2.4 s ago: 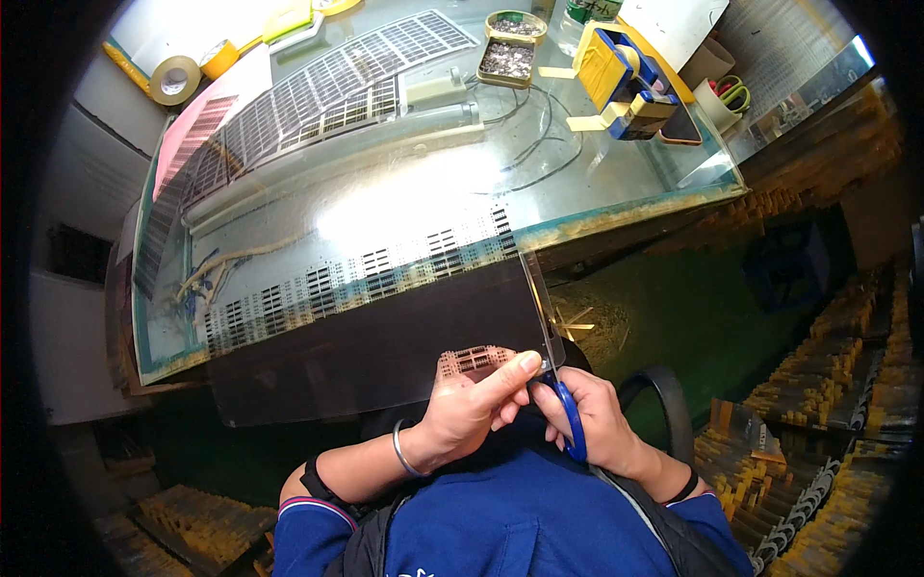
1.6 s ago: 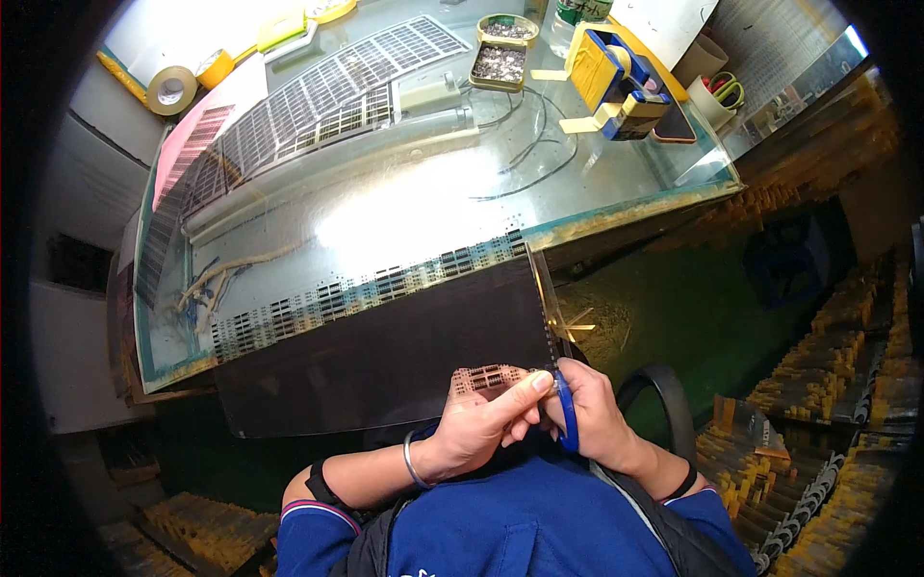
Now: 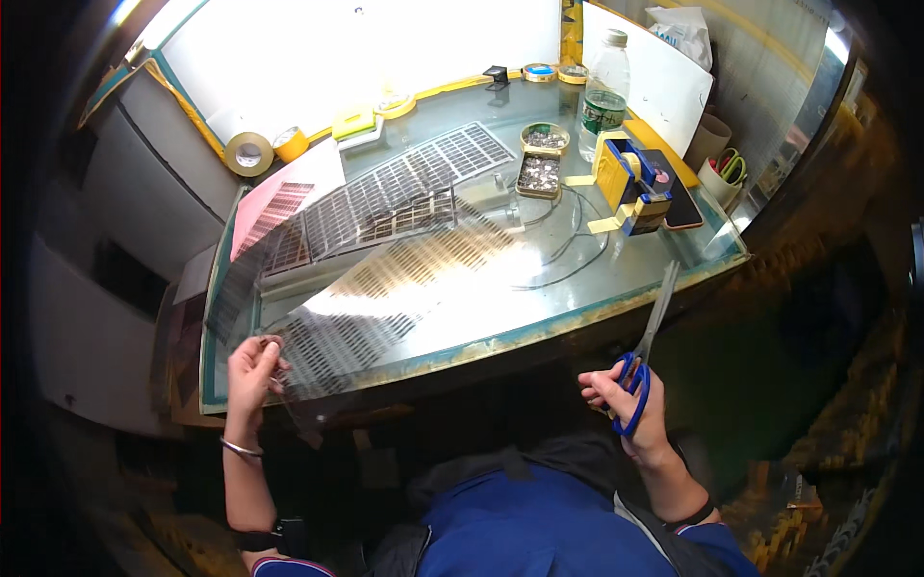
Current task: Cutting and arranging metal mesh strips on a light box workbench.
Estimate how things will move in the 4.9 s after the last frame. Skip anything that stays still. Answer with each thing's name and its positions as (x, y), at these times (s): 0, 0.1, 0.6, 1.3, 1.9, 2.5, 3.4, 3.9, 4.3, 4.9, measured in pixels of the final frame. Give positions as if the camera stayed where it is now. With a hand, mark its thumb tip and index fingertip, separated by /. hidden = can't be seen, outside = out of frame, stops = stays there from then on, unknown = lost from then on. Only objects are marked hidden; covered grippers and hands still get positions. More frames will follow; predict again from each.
blue-handled scissors: (641, 353) (632, 359) (583, 407) (579, 409) (568, 420) (573, 422) (574, 422) (580, 416) (583, 414) (575, 425)
clear mesh sheet with fine black dashes: (387, 300) (366, 308) (411, 324) (419, 332) (422, 339) (422, 344) (428, 378) (435, 391) (432, 390) (404, 354)
left hand: (279, 345)/(281, 341) (278, 335)/(257, 313) (520, 413)/(514, 383) (527, 359)/(539, 358) (538, 369)/(546, 364) (541, 383)/(549, 381) (549, 423)/(558, 421) (554, 437)/(563, 435) (549, 428)/(559, 427) (502, 373)/(512, 387)
right hand: (607, 375)/(614, 374) (598, 380)/(601, 384) (601, 435)/(560, 457) (620, 409)/(559, 472) (570, 440)/(557, 470) (559, 445)/(566, 466) (564, 441)/(559, 459) (568, 431)/(562, 455) (569, 433)/(567, 457) (577, 455)/(587, 473)

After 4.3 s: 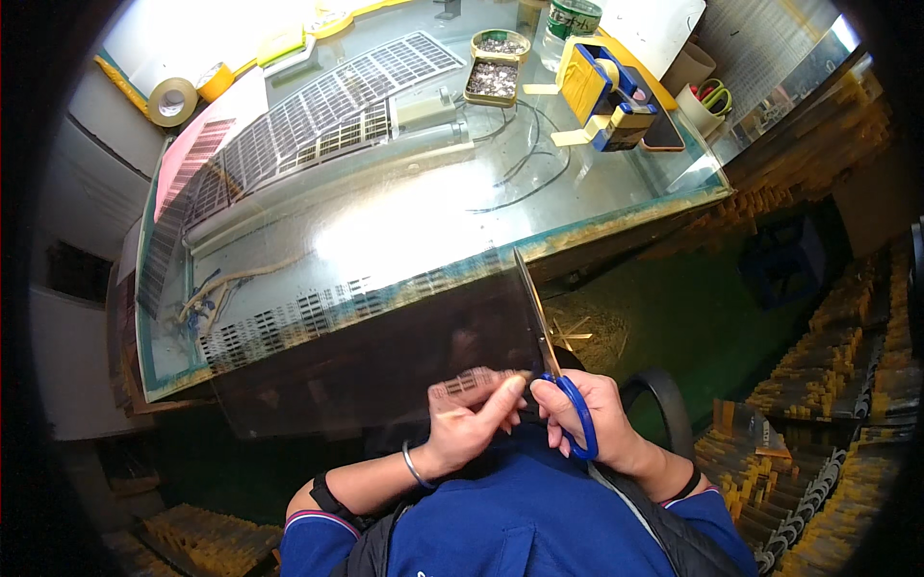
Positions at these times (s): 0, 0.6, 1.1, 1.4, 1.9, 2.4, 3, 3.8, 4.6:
blue-handled scissors: (553, 362) (542, 374) (542, 369) (543, 368) (544, 366) (543, 376) (536, 373) (541, 373) (550, 367)
clear mesh sheet with fine black dashes: (368, 343) (332, 302) (338, 302) (338, 302) (343, 308) (345, 315) (349, 323) (359, 337) (371, 348)
left hand: (512, 380)/(523, 377) (451, 316)/(465, 333) (467, 309)/(482, 325) (468, 308)/(483, 324) (483, 313)/(489, 322) (489, 321)/(489, 328) (496, 331)/(501, 343) (511, 351)/(515, 365) (532, 379)/(537, 394)
right hand: (538, 388)/(536, 413) (547, 410)/(559, 429) (551, 404)/(556, 425) unknown

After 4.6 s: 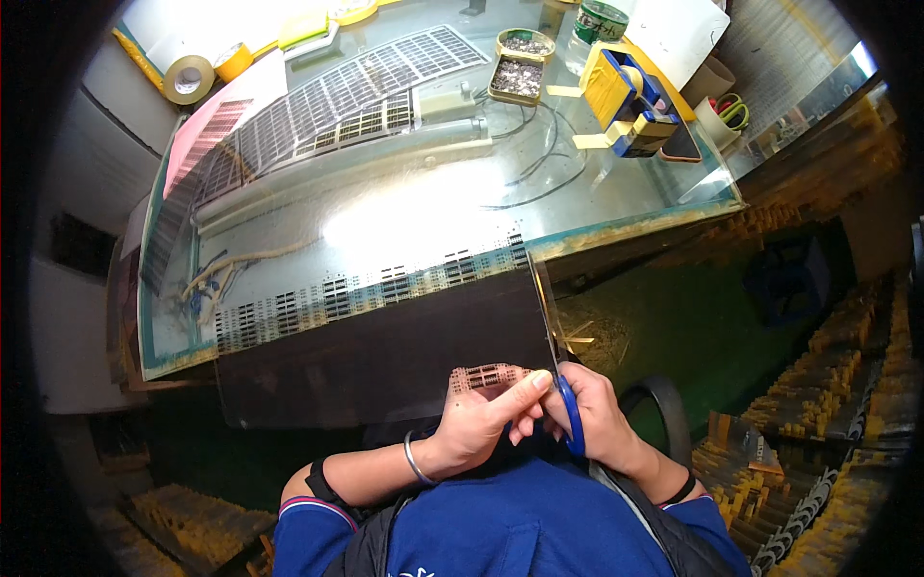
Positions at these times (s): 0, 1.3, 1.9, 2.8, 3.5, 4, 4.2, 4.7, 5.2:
blue-handled scissors: (557, 366) (564, 364) (560, 357) (631, 308) (634, 322) (619, 328) (611, 318) (557, 354) (550, 367)
clear mesh sheet with fine black dashes: (381, 338) (389, 326) (376, 317) (187, 175) (190, 161) stops
black-bordered grid mesh sheet: (335, 94) (335, 94) (335, 94) (335, 94) (331, 89) (287, 98) (310, 231) (339, 279) (354, 288)
left hand: (540, 377)/(544, 393) (546, 378)/(557, 391) (516, 349)/(536, 355) (132, 278)/(134, 274) (261, 180)/(271, 152) (205, 232)/(212, 203) (209, 363)/(213, 340) (469, 336)/(482, 334) (491, 305)/(504, 303)
right hand: (540, 391)/(556, 405) (544, 388)/(557, 391) (542, 385)/(548, 402) (611, 331)/(594, 344) (609, 345)/(592, 355) (593, 341)/(583, 351) (582, 332)/(573, 344) (565, 388)/(533, 396) (593, 372)/(535, 443)

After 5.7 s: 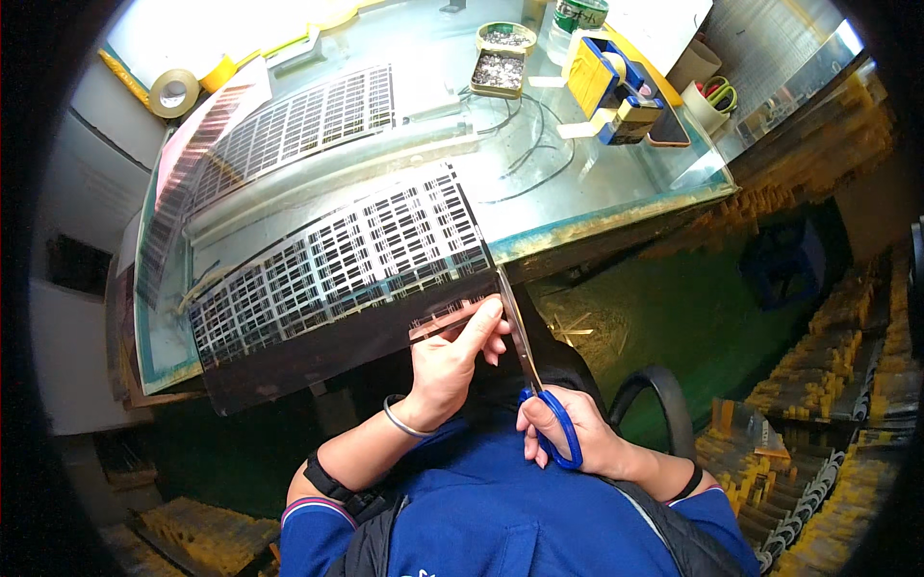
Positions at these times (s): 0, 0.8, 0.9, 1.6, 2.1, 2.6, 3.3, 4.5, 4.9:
blue-handled scissors: (533, 375) (538, 369) (538, 368) (539, 365) (545, 361) (552, 357) (550, 364) (544, 370) (538, 374)
black-bordered grid mesh sheet: (346, 280) (353, 290) (354, 291) (358, 314) (365, 328) (371, 325) (352, 316) (347, 296) (346, 305)
right hand: (526, 403)/(525, 429) (523, 398)/(539, 420) (523, 397)/(540, 419) (525, 396)/(530, 414) (530, 387)/(527, 406) (538, 374)/(532, 400) (536, 389)/(543, 412) (538, 404)/(552, 428) (524, 410)/(551, 426)

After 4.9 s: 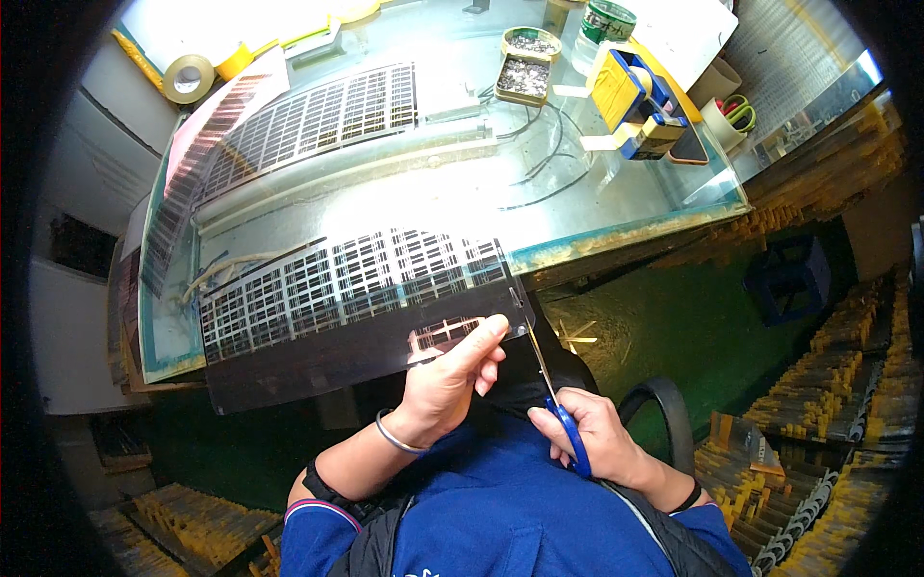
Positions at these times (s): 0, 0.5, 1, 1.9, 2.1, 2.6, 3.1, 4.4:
blue-handled scissors: (549, 384) (550, 381) (555, 379) (563, 376) (564, 376) (561, 371) (665, 286) (552, 375)
black-bordered grid mesh sheet: (361, 307) (368, 318) (376, 325) (389, 339) (389, 341) (380, 325) (387, 236) (338, 292)
left hand: (499, 326)/(501, 327) (509, 338)/(512, 345) (522, 355)/(527, 368) (537, 381)/(538, 400) (539, 385)/(543, 403) (528, 371)/(537, 384) (414, 385)/(420, 397) (484, 340)/(505, 358)
right hand: (533, 419)/(559, 436) (532, 414)/(557, 430) (535, 408)/(555, 424) (542, 402)/(554, 411) (542, 404)/(557, 409) (550, 400)/(555, 416) (591, 318)/(612, 316) (566, 414)/(532, 423)

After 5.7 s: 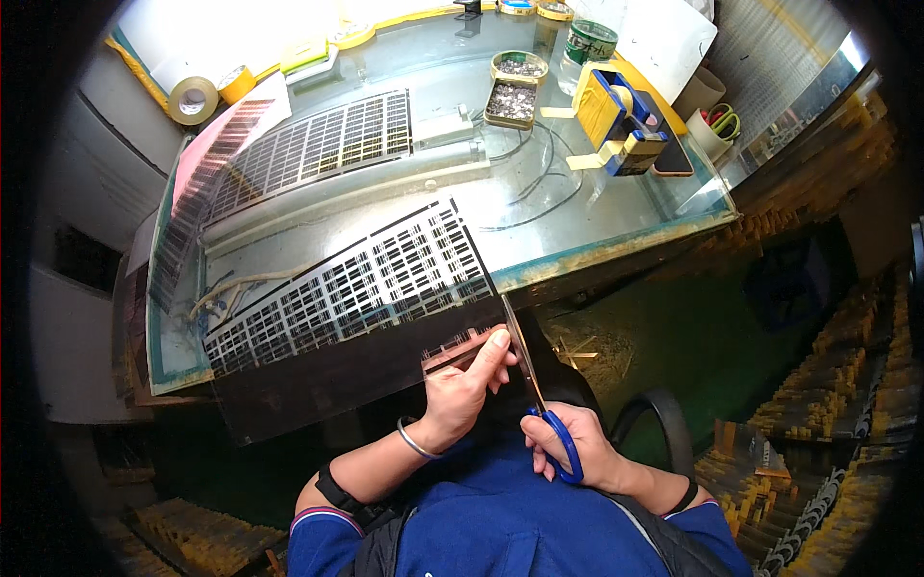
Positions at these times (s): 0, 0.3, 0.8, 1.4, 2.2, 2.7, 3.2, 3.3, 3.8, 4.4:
blue-handled scissors: (536, 394) (542, 390) (543, 392) (546, 388) (556, 382) (545, 394) stops
black-bordered grid mesh sheet: (361, 320) (365, 324) (366, 338) (372, 355) (374, 356) (343, 333) (346, 328) (349, 328) (355, 335) (362, 343)
left hand: (503, 340)/(511, 334) (508, 352)/(513, 348) (510, 373)/(517, 369) (520, 397)/(528, 397) (514, 394)/(522, 392) (456, 338)/(474, 345) (471, 344)/(478, 355) (478, 345)/(481, 356) (489, 348)/(490, 359) (501, 356)/(499, 372)
right hand: (525, 421)/(534, 444) (528, 419)/(541, 439) (527, 423)/(540, 442) (534, 411)/(533, 432) (540, 405)/(539, 425) (548, 428)/(556, 445) (560, 421)/(564, 449) (555, 422)/(562, 449) (528, 432)/(551, 451) (525, 426)/(554, 442)

